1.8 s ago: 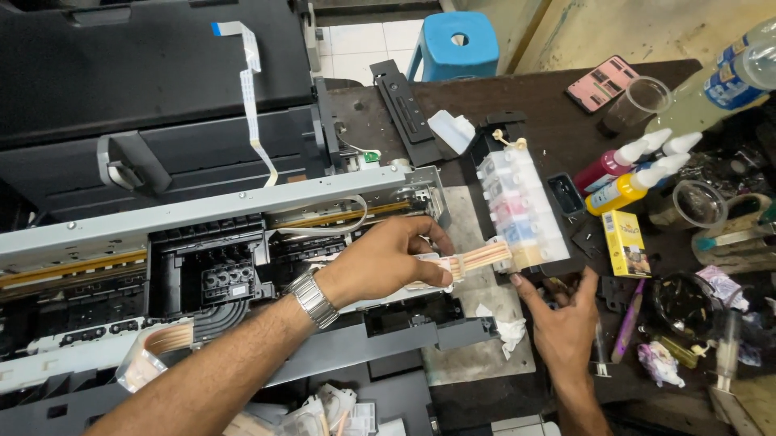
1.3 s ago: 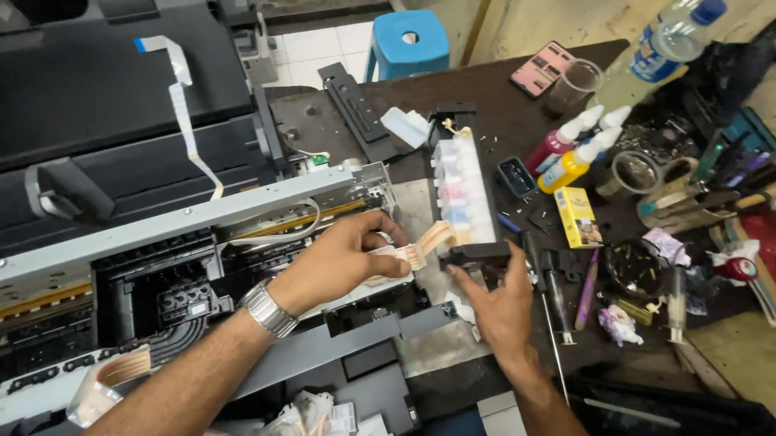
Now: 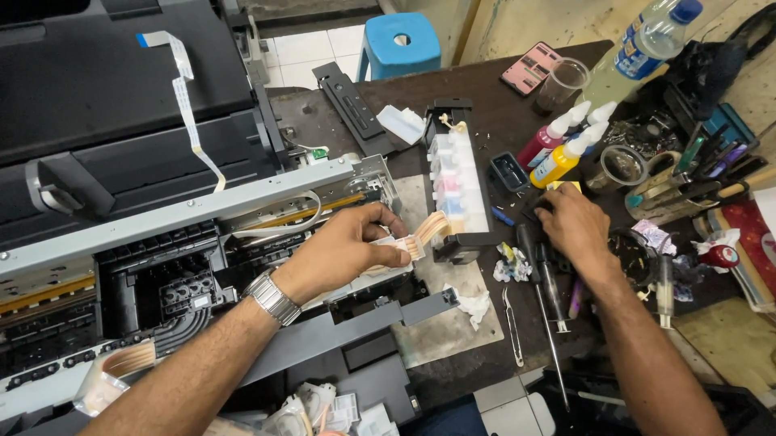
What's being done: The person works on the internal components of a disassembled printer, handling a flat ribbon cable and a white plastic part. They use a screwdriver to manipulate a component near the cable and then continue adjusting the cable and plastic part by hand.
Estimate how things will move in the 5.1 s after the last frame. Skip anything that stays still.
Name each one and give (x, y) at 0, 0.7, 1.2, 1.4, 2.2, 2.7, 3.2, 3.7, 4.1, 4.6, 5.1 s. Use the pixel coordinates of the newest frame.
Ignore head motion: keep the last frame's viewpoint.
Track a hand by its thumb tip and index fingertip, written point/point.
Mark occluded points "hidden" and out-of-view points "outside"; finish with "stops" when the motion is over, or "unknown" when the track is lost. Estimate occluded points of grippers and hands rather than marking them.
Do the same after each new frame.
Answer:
long black-handled screwdriver: (541, 303) (541, 303) (541, 303) (541, 303) (574, 291) (651, 218) (646, 191) (654, 182) (597, 220) (672, 249) (634, 249)
right hand: (539, 215)/(542, 203) (527, 198)/(531, 189) (573, 251)/(578, 241) (591, 333)/(594, 327) (642, 386)/(633, 377) (696, 213)/(683, 207) (664, 177)/(650, 179) (657, 166)/(662, 165) (563, 212)/(590, 207) (650, 246)/(690, 224) (666, 279)/(652, 252)

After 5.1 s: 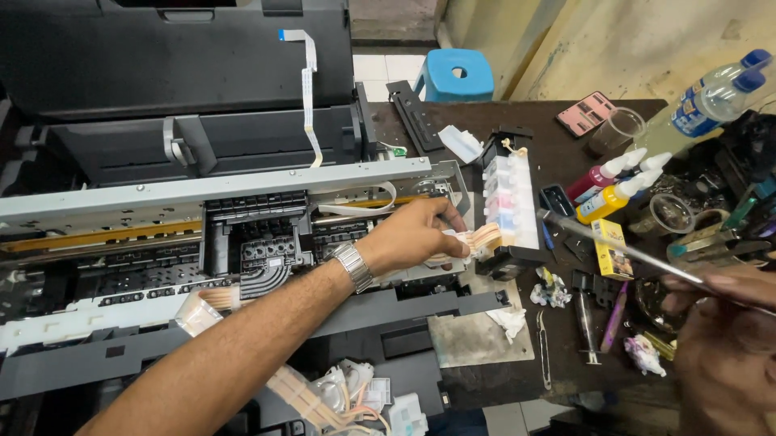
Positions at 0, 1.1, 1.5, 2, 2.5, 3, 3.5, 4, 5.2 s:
long black-handled screwdriver: (691, 279) (632, 255) (571, 226) (580, 215) (583, 210) (587, 210) (594, 197) (592, 185) (562, 213)
right hand: (724, 307)/(712, 280) (549, 264)/(534, 255) (503, 265)/(499, 248) (514, 256)/(498, 250) (505, 260)/(492, 249) (493, 253)/(491, 229) (546, 213)/(573, 143) (584, 209)/(650, 88) (565, 237)/(605, 151)

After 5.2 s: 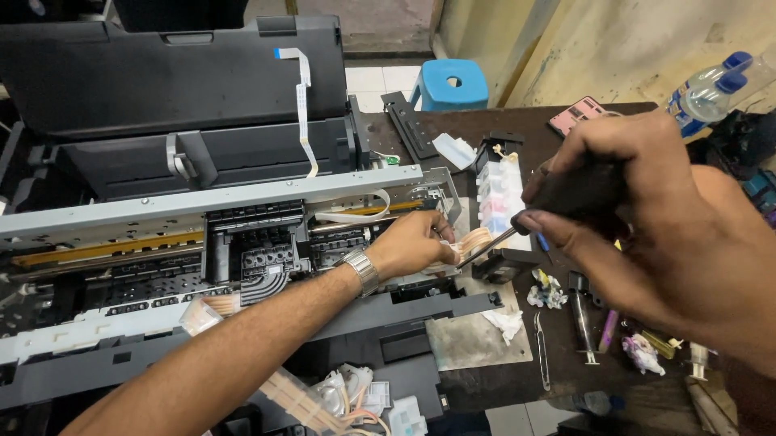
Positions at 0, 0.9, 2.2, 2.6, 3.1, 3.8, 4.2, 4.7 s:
flat ribbon of ink tubes: (462, 246) (444, 260) (430, 266) (429, 265) (427, 258) (424, 245) stops
white plastic tube clip: (451, 247) (420, 263) (414, 264) (414, 258) (411, 255) (411, 247) stops
long black-handled screwdriver: (540, 212) (706, 297) hidden hidden hidden hidden hidden hidden
left hand: (459, 261)/(452, 247) (462, 232)/(450, 251) (408, 260)/(419, 240) (407, 261)/(419, 238) (404, 243)/(419, 228) (405, 232)/(411, 225) (410, 239)/(411, 225) (406, 265)/(416, 224)
right hand: (542, 234)/(572, 153) outside (489, 303)/(489, 264) (443, 288)/(432, 246) (433, 276)/(427, 243) (436, 266)/(425, 231) (435, 261)/(423, 229) (436, 263)/(417, 236)

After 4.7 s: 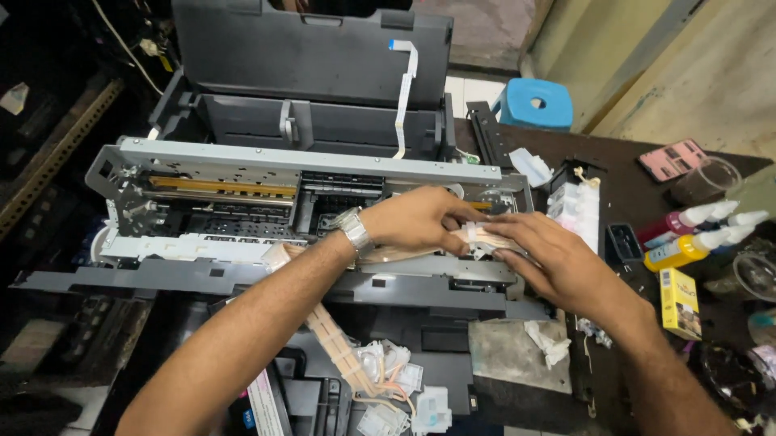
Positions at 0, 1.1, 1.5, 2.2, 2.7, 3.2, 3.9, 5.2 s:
left hand: (469, 251)/(485, 218) (460, 243)/(463, 232) (464, 240)/(470, 226) (461, 238)/(474, 236) (460, 233)/(476, 221) (472, 241)/(477, 223) (473, 244)/(477, 230) (468, 260)/(470, 230)
right hand: (499, 256)/(485, 227) (501, 261)/(482, 240) (501, 261)/(480, 238) (501, 262)/(482, 238) (501, 261)/(485, 242) (500, 262)/(494, 252) (496, 267)/(491, 236) (496, 267)/(493, 230)

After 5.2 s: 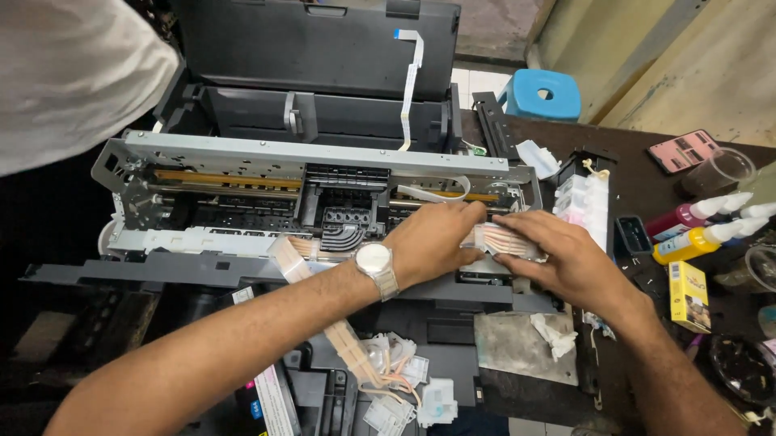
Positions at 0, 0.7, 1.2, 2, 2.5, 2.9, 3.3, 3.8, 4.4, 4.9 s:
left hand: (475, 253)/(477, 222) (477, 254)/(476, 232) (479, 230)/(482, 223) (481, 234)/(484, 223) (461, 257)/(468, 224) (457, 253)/(463, 236) (456, 255)/(463, 227) (462, 258)/(465, 233) (460, 259)/(462, 238) (459, 241)/(459, 246)
right hand: (503, 260)/(500, 223) (504, 260)/(499, 226) (504, 254)/(496, 228) (492, 259)/(493, 224) (486, 252)/(483, 218) (487, 257)/(482, 228) (486, 250)/(481, 222) (489, 267)/(481, 230) (489, 272)/(476, 235) (488, 275)/(478, 233)

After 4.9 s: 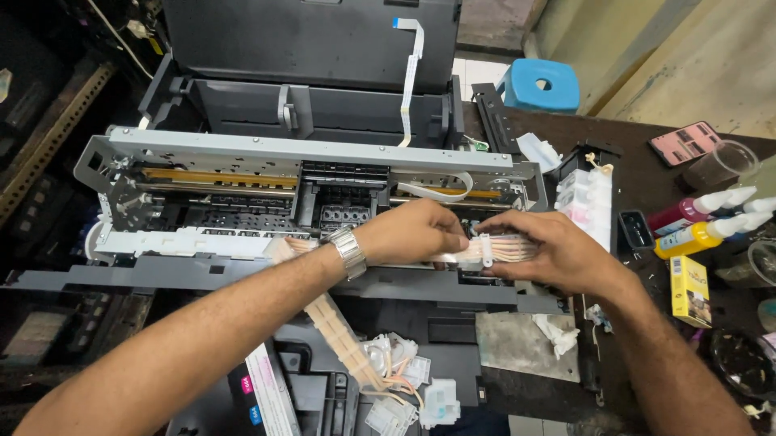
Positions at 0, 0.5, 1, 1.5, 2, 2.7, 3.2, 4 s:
left hand: (463, 243)/(462, 248) (463, 247)/(464, 248) (470, 258)/(470, 238) (465, 262)/(465, 233) (470, 267)/(465, 238) (473, 249)/(472, 245) (477, 268)/(474, 251) (480, 243)/(476, 239)
right hand: (491, 277)/(481, 234) (491, 274)/(484, 238) (491, 266)/(486, 229) (492, 272)/(484, 230) (486, 277)/(478, 238) (488, 264)/(482, 236) (490, 266)/(489, 246) (490, 256)/(488, 232)

